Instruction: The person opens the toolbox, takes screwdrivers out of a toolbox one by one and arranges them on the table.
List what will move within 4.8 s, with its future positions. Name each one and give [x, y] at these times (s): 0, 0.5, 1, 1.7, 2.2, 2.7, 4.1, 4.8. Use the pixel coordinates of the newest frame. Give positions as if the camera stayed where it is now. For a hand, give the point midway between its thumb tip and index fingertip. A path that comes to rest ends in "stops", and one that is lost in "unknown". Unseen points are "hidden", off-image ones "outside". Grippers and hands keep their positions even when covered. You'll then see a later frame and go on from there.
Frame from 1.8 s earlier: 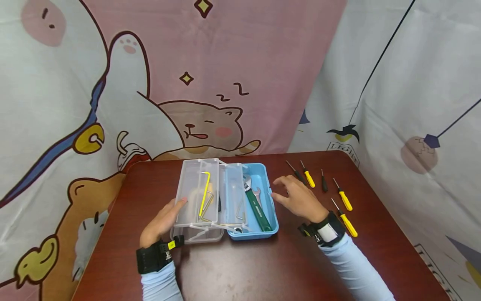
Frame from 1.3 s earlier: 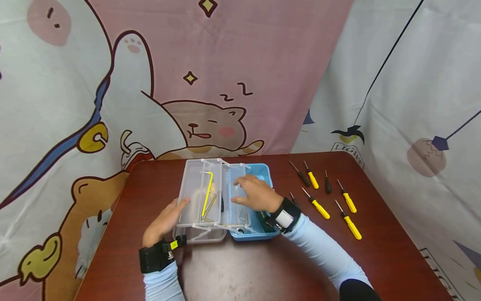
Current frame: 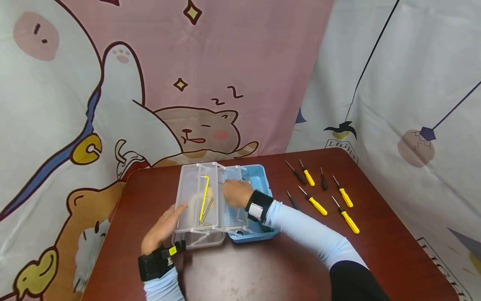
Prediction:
large black-handled screwdriver: [248, 187] [268, 174] [322, 193] [327, 210] [321, 218] [319, 222] hidden [317, 224]
right hand: [226, 197] [271, 183] [320, 200] [325, 217] [321, 221] [319, 226] [262, 203] [221, 195]

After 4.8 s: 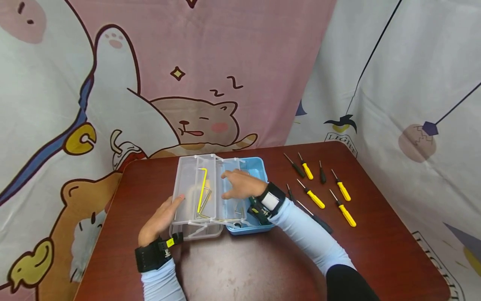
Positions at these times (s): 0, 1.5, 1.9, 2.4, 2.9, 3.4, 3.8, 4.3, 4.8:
yellow-handled screwdriver: hidden hidden [253, 160] [283, 156] [281, 165] [282, 170] stops
right hand: [219, 188] [220, 183] [248, 164] [281, 160] [283, 169] [284, 170] [280, 170] [266, 184] [266, 186]

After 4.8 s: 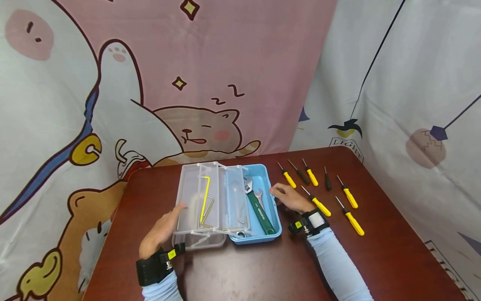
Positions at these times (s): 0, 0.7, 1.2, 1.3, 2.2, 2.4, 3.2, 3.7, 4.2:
blue toolbox with clear lid: [228, 205] [230, 199] [239, 197] [241, 197] [252, 196] stops
left hand: [178, 209] [178, 199] [205, 195] [206, 194] [278, 213] [271, 211] [233, 195] stops

